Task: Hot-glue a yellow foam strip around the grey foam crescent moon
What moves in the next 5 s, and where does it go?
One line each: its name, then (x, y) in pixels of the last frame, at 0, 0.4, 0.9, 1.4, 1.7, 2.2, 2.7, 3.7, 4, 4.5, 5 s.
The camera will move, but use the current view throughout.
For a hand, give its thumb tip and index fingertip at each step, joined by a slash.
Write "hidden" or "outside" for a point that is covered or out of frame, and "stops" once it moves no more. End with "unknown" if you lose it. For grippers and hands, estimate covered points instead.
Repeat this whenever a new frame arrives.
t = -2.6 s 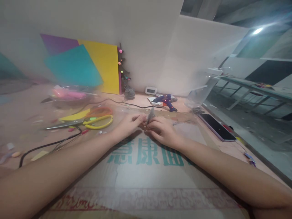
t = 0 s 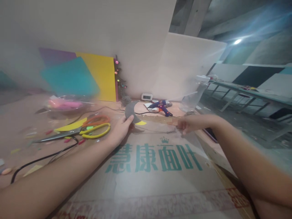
grey and yellow foam crescent moon: (130, 111) (125, 108) (125, 109) (125, 109) (126, 109) (130, 111) (132, 112) (134, 113) stops
blue hot glue gun: (162, 105) (162, 105) (162, 105) (162, 105) (162, 105) (162, 105) (162, 105) (162, 105) (162, 105) (163, 106) (177, 105)
left hand: (135, 115)/(134, 121) (128, 113)/(133, 116) (129, 112)/(130, 118) (130, 114)/(129, 119) (131, 114)/(129, 119) (135, 115)/(133, 120) (137, 115)/(136, 120) (138, 117)/(136, 123) stops
right hand: (184, 133)/(182, 129) (184, 127)/(186, 126) (197, 118)/(198, 119) (206, 113)/(209, 115) (174, 123)/(168, 119) (180, 137)/(182, 139) (187, 111)/(181, 111) (169, 114)/(171, 105) (167, 115)/(167, 106) (166, 115)/(165, 111) (170, 110)/(170, 112)

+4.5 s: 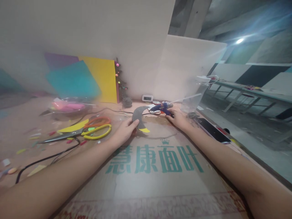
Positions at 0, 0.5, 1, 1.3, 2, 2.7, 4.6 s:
grey and yellow foam crescent moon: (137, 116) (137, 115) (132, 112) stops
blue hot glue gun: (163, 107) (177, 106) (162, 121) (157, 127) (156, 130) (156, 130) (160, 127)
right hand: (166, 116)/(166, 112) (171, 112)/(171, 114) (159, 125)/(160, 126) (156, 130)/(161, 132) (154, 135)/(161, 135) (154, 135)/(161, 134) (157, 131)/(161, 130)

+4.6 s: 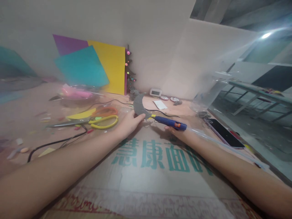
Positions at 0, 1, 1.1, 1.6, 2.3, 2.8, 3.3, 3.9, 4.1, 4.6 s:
grey and yellow foam crescent moon: (138, 106) (139, 106) (140, 106) (146, 109) (145, 108) (143, 107) (137, 107) (140, 110) stops
blue hot glue gun: (170, 123) (171, 121) (171, 120) (179, 108) (169, 101) stops
left hand: (145, 115)/(142, 119) (145, 115)/(144, 116) (145, 115)/(145, 116) (147, 115)/(144, 121) (147, 115)/(146, 119) (148, 115)/(145, 118) (147, 115)/(145, 119) (146, 120)/(148, 120) stops
right hand: (164, 127)/(168, 127) (164, 125)/(168, 124) (166, 122)/(169, 121) (176, 111)/(176, 111) (168, 103)/(170, 104) (181, 100)/(183, 101) (153, 128)/(151, 124) (160, 122)/(158, 123) (160, 121)/(159, 122) (160, 123)/(159, 120)

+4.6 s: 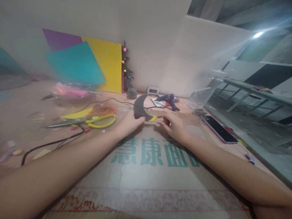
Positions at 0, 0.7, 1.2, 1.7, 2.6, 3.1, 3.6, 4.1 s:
grey and yellow foam crescent moon: (139, 108) (141, 110) (142, 112) (143, 113) (139, 108) (142, 108) stops
left hand: (144, 119)/(146, 118) (145, 120)/(146, 117) (146, 122)/(148, 120) (146, 123)/(150, 119) (148, 115)/(142, 119) (148, 116)/(143, 118) (149, 114)/(143, 120) (148, 113)/(142, 118)
right hand: (158, 121)/(157, 118) (161, 118)/(160, 119) (161, 118)/(160, 120) (161, 119)/(156, 120) (163, 115)/(161, 120) (160, 119)/(159, 123) (158, 120)/(158, 124) (161, 119)/(157, 110)

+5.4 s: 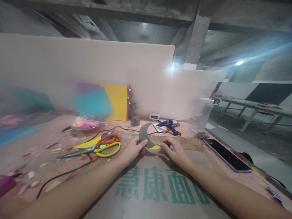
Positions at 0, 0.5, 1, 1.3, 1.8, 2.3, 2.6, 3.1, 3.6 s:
right hand: (162, 143)/(162, 147) (159, 147)/(160, 152) (159, 147)/(161, 151) (160, 146)/(161, 151) (161, 149)/(155, 144) (161, 146)/(158, 147) (162, 147)/(157, 148) (163, 142)/(162, 143) (159, 148)/(160, 151)

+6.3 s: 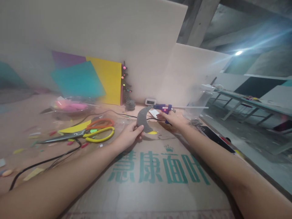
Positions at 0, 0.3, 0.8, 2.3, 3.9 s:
blue hot glue gun: (168, 111) (170, 110) (176, 124) hidden hidden

